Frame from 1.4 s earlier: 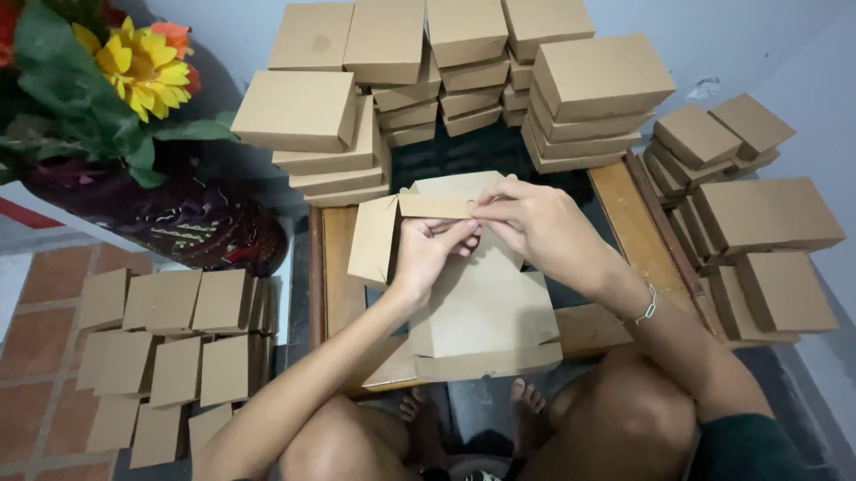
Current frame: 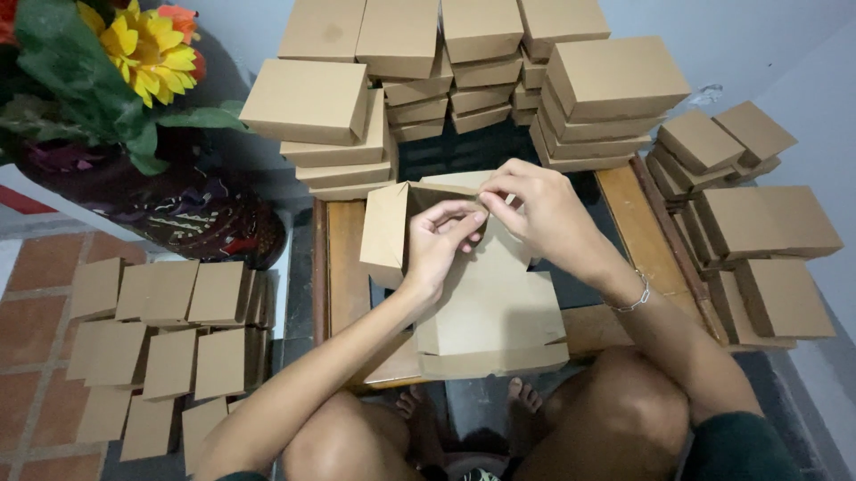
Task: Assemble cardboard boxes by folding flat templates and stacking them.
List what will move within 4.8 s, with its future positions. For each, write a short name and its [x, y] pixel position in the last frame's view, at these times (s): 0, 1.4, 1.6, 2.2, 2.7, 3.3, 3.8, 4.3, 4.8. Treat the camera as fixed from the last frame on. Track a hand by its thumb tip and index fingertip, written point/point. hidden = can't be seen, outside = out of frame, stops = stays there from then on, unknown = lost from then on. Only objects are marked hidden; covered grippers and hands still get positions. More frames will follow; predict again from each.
brown cardboard box: [425, 234] [426, 231] [426, 231] [425, 232] [425, 232] [425, 233] [430, 232] [432, 240] [448, 242]
left hand: [486, 214]/[481, 202] [480, 219]/[478, 205] [480, 219]/[479, 207] [482, 220]/[480, 208] [481, 218]/[478, 212] [479, 216]/[476, 208] [476, 214]/[467, 203] [520, 272]/[507, 215] [481, 300]/[480, 308]
right hand: [486, 196]/[481, 202] [481, 202]/[476, 207] [480, 203]/[475, 207] [479, 203]/[475, 205] [479, 208]/[473, 208] [481, 210]/[474, 210] [478, 218]/[480, 211] [499, 184]/[495, 181] [486, 211]/[481, 218]

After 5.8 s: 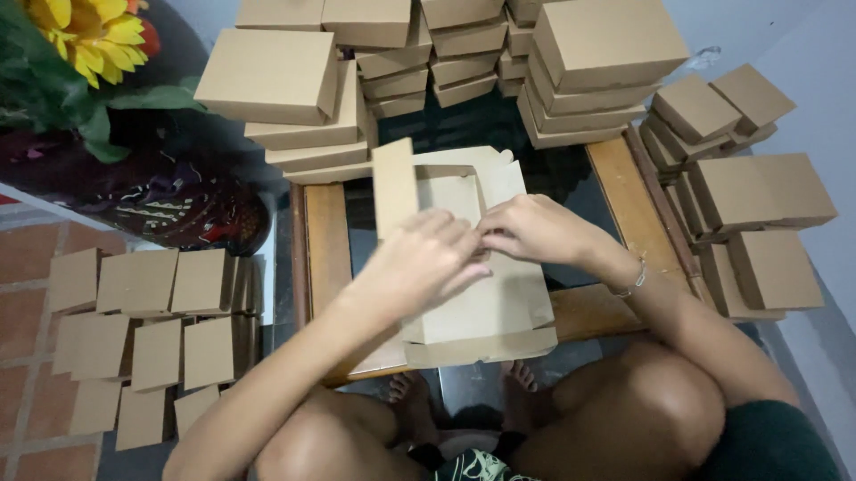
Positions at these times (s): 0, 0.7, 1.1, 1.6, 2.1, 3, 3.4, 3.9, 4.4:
brown cardboard box: [431, 200] [432, 210] [445, 203] [445, 201] [445, 202] [466, 152] [472, 176] [487, 209] [499, 219]
left hand: [484, 272]/[474, 244] [448, 273]/[419, 151] [461, 254]/[436, 163] [456, 261]/[435, 163] [439, 272]/[435, 159] [396, 244]/[352, 84] [470, 279]/[434, 121] [501, 305]/[486, 164] [499, 318]/[481, 186]
right hand: [481, 244]/[488, 246] [472, 266]/[477, 260] [470, 166]/[469, 151] [466, 161]/[472, 173] [461, 164]/[467, 164] [568, 288]/[586, 87] [496, 317]/[486, 118] [507, 323]/[503, 153] [529, 320]/[557, 164]

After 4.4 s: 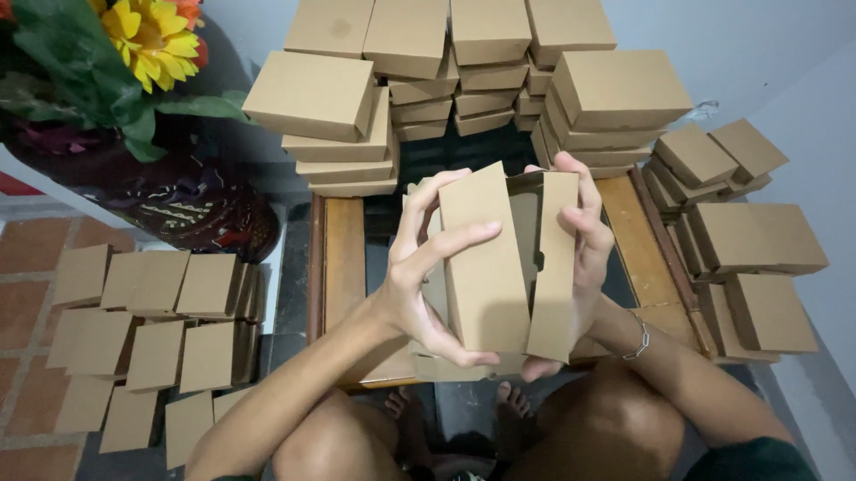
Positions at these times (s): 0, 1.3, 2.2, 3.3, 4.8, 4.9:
brown cardboard box: [506, 261] [493, 273] [486, 286] [517, 273] [478, 200] [483, 191]
left hand: [499, 356]/[490, 228] [446, 218]/[436, 180] [461, 221]/[458, 210] [441, 248]/[473, 172] [468, 237]/[396, 141] [476, 241]/[427, 163]
right hand: [529, 362]/[564, 214] [498, 349]/[560, 238] [488, 366]/[538, 260] [581, 378]/[531, 176] [532, 209]/[565, 126] [544, 203]/[590, 121]

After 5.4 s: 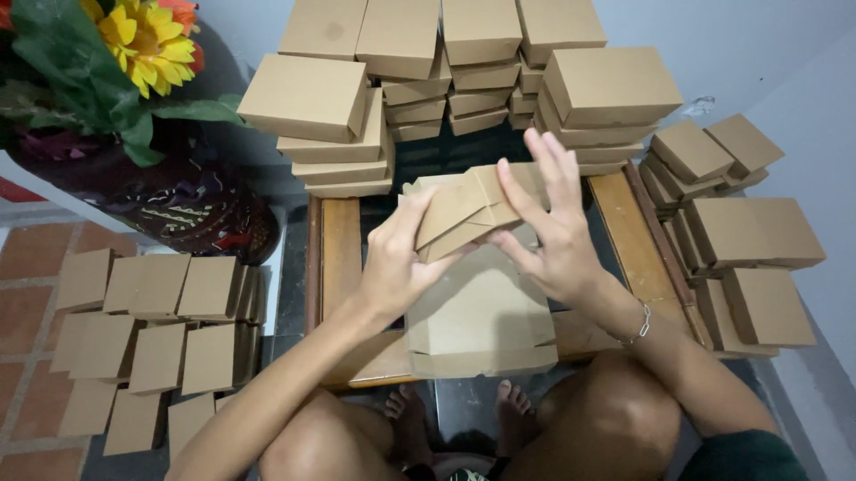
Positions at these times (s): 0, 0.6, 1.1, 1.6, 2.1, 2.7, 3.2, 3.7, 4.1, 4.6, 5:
brown cardboard box: [475, 211] [489, 205] [476, 209] [482, 201] [478, 207] [471, 215] [475, 209] [473, 203] [472, 193] [543, 189] [671, 98]
left hand: [477, 245]/[445, 185] [481, 262]/[450, 175] [471, 250]/[447, 200] [461, 241]/[394, 144] [472, 242]/[432, 204] [480, 247]/[436, 163] [485, 245]/[441, 192] [464, 233]/[428, 154] [464, 225]/[406, 148] [539, 244]/[455, 134] [641, 168]/[560, 59]
right hand: [486, 229]/[495, 166] [511, 223]/[564, 131] [489, 228]/[506, 156] [510, 232]/[576, 144] [503, 218]/[515, 155] [493, 238]/[515, 164] [490, 233]/[497, 178] [495, 226]/[523, 157] [505, 215]/[530, 147] [598, 207]/[609, 163] [708, 150]/[749, 110]

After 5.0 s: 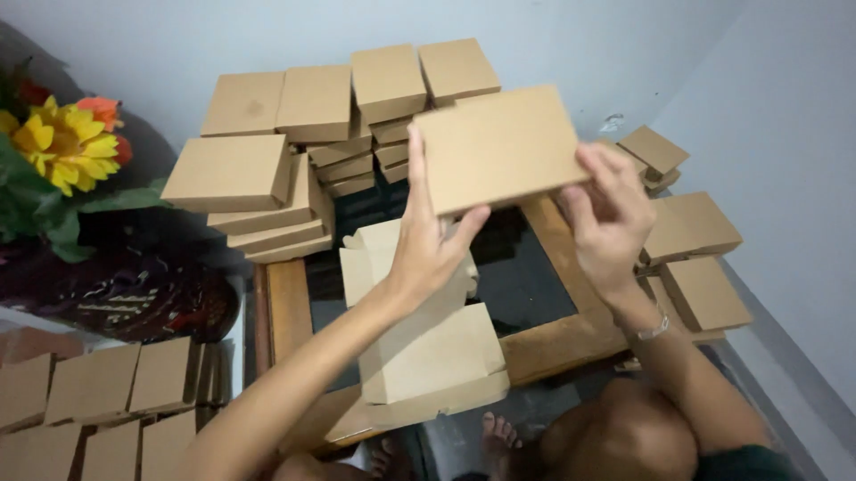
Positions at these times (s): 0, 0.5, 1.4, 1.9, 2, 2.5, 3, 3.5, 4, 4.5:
brown cardboard box: [498, 150] [525, 98] [533, 97] stops
left hand: [499, 204]/[417, 126] [509, 119]/[466, 78] [453, 163]/[454, 175] [474, 164]/[465, 185] [466, 158]/[455, 177] [424, 231]/[420, 213] [404, 232]/[408, 215] stops
right hand: [562, 179]/[580, 144] [572, 120]/[575, 93] [584, 151]/[561, 151] [566, 163]/[561, 164] [572, 179]/[556, 186] [440, 266]/[432, 240] [416, 231]/[411, 212] [415, 237]/[412, 216] [415, 239]/[414, 210] [419, 237]/[419, 211]

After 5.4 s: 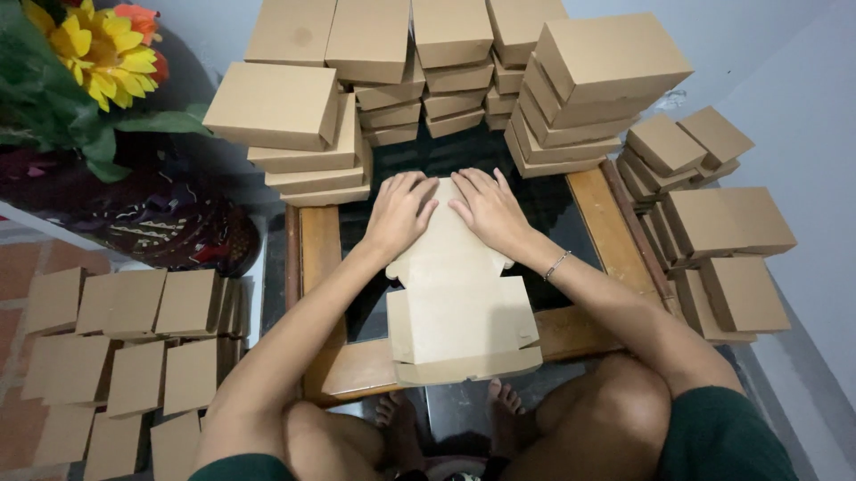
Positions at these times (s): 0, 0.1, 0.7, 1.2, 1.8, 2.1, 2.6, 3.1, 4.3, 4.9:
left hand: [436, 203]/[438, 183] [436, 203]/[433, 176] [436, 203]/[431, 179] [433, 203]/[433, 178] [417, 205]/[424, 170] [410, 208]/[418, 185] [399, 208]/[422, 206] [404, 208]/[414, 212] [491, 284]/[490, 222] [491, 283]/[488, 226]
right hand: [449, 203]/[453, 176] [450, 203]/[453, 175] [449, 202]/[453, 173] [454, 200]/[454, 172] [470, 197]/[461, 172] [473, 196]/[467, 175] [482, 194]/[468, 187] [488, 199]/[464, 199] [463, 201]/[468, 195] [444, 204]/[447, 197]

